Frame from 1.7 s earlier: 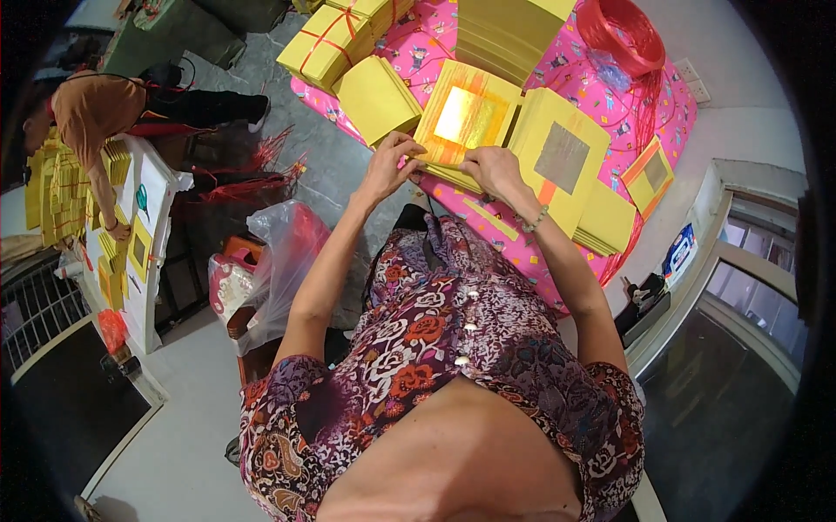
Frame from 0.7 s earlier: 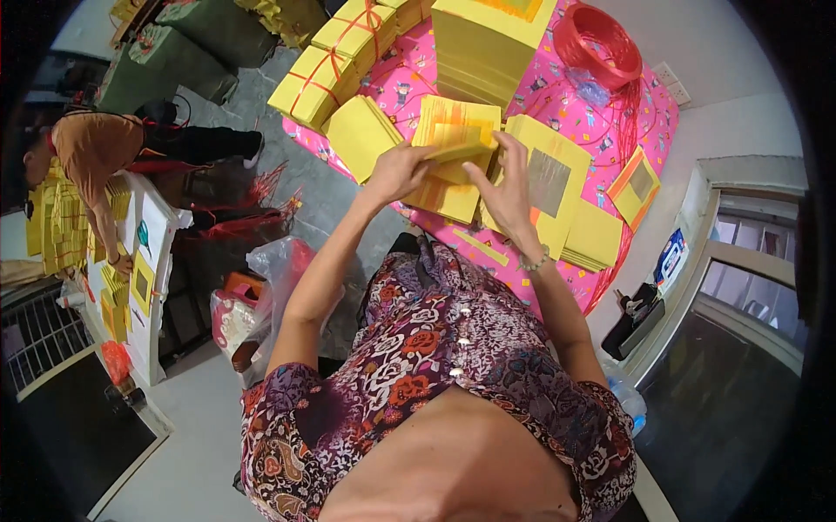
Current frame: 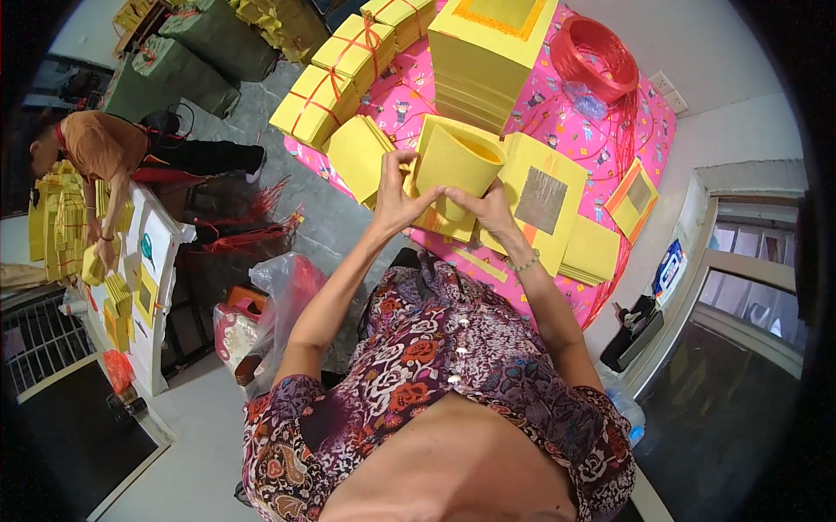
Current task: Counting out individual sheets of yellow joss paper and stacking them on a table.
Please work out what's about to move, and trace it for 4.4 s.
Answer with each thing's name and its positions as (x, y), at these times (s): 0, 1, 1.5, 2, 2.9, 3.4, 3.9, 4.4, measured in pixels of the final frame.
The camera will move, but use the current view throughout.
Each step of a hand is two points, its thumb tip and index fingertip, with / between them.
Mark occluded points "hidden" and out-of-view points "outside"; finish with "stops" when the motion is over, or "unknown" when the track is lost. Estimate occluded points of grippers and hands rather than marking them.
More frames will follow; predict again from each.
yellow joss paper sheets with gold foil: (457, 163) (459, 166) (465, 165) (463, 171) (439, 215) (422, 261) (400, 258) (370, 223)
left hand: (438, 185)/(418, 155) (442, 150)/(443, 140) (451, 165)/(444, 134) (445, 172)/(438, 140) (428, 213)/(423, 181) (411, 260)/(402, 235) (389, 261)/(376, 239) (359, 227)/(348, 210)
right hand: (450, 192)/(454, 167) (471, 155)/(465, 150) (469, 170)/(482, 137) (478, 172)/(475, 154) (474, 199)/(467, 210) (448, 257)/(441, 253) (426, 268)/(426, 274) (407, 238)/(405, 244)

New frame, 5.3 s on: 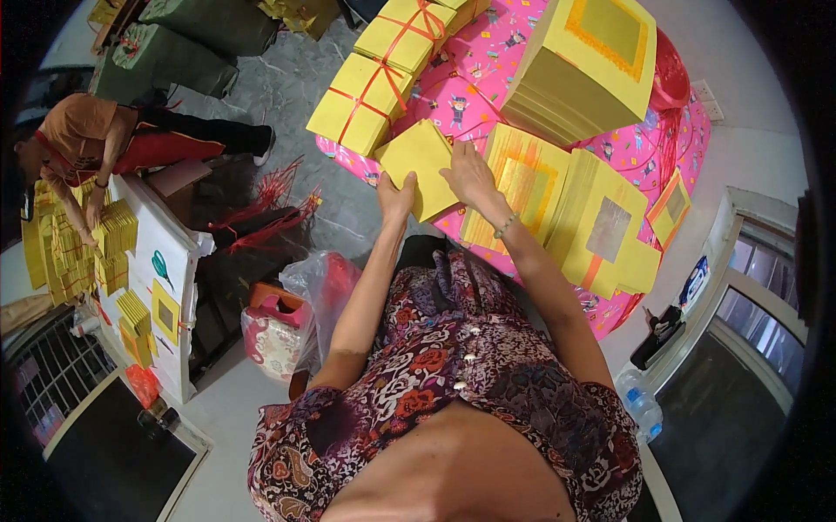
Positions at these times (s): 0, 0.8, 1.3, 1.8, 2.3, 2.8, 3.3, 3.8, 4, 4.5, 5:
thick stack of folded yellow joss paper: (426, 172) (403, 195) (429, 232) (581, 320) (643, 377) (644, 373) (637, 375) (645, 352) (681, 357) (711, 320) (674, 276)
left hand: (410, 173)/(401, 164) (398, 206)/(385, 197) (402, 251)/(401, 213) (487, 287)/(480, 224) (514, 281)/(517, 225) (525, 266)/(537, 222) (525, 258)/(543, 224) (533, 281)/(540, 217) (582, 280)/(583, 215) (686, 279)/(680, 245) (636, 303)/(614, 269)
right hand: (445, 171)/(460, 150) (420, 204)/(442, 175) (435, 266)/(477, 209) (517, 312)/(576, 268) (616, 339)/(635, 289) (621, 309)/(622, 283) (601, 317)/(616, 282) (596, 328)/(628, 272) (633, 327)/(648, 262) (701, 290)/(699, 252) (665, 247)/(652, 219)

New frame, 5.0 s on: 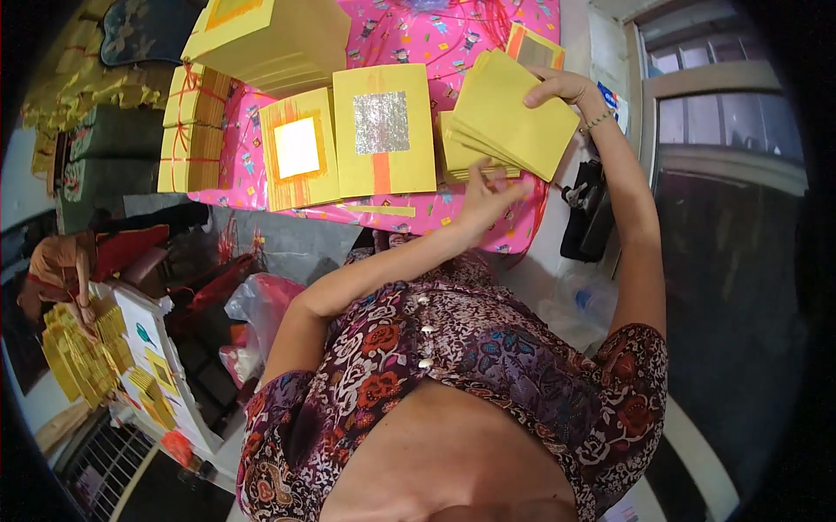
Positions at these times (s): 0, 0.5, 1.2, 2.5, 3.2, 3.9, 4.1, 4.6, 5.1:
thick stack of folded yellow joss paper: (513, 114) (495, 135) (492, 152) (423, 82) (403, 84) (398, 80) (389, 81) stops
short stack of folded yellow joss paper: (460, 151) (460, 151) (455, 173) (370, 158) (375, 161) (389, 163) (389, 165) (391, 173) (386, 179)
left hand: (523, 182)/(487, 161) (490, 213)/(471, 203) (481, 202)/(480, 195) (358, 108)/(387, 97) (341, 87)/(342, 87) (333, 78)/(349, 56) (335, 80)/(349, 60) (334, 98)/(351, 77) (345, 122)/(362, 100)
right hand: (523, 100)/(500, 84) (498, 126)/(472, 118) (494, 143)/(486, 142) (450, 57)/(436, 76) (421, 67)/(411, 71) (434, 70)/(428, 38) (424, 75)/(425, 36) (463, 60)/(438, 51) (457, 77)/(427, 72)

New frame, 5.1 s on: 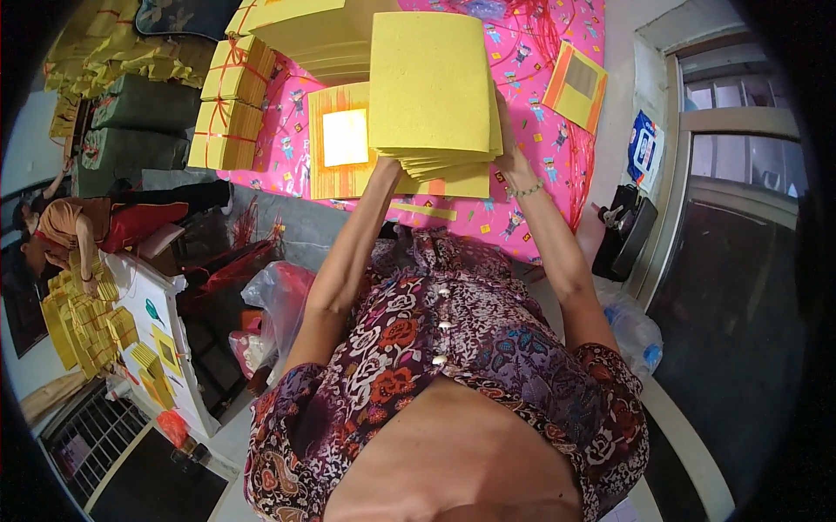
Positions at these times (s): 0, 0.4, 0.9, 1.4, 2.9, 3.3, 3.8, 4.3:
left hand: (387, 117)/(402, 99) (386, 99)/(399, 82) (384, 46)/(397, 52) (410, 36)/(422, 43) unknown
right hand: (496, 87)/(466, 80) (496, 85)/(467, 81) (490, 179)/(488, 180) (447, 192)/(448, 188) (441, 187)/(445, 185) (451, 182)/(454, 179) (448, 192)/(451, 189) (448, 182)/(450, 178)

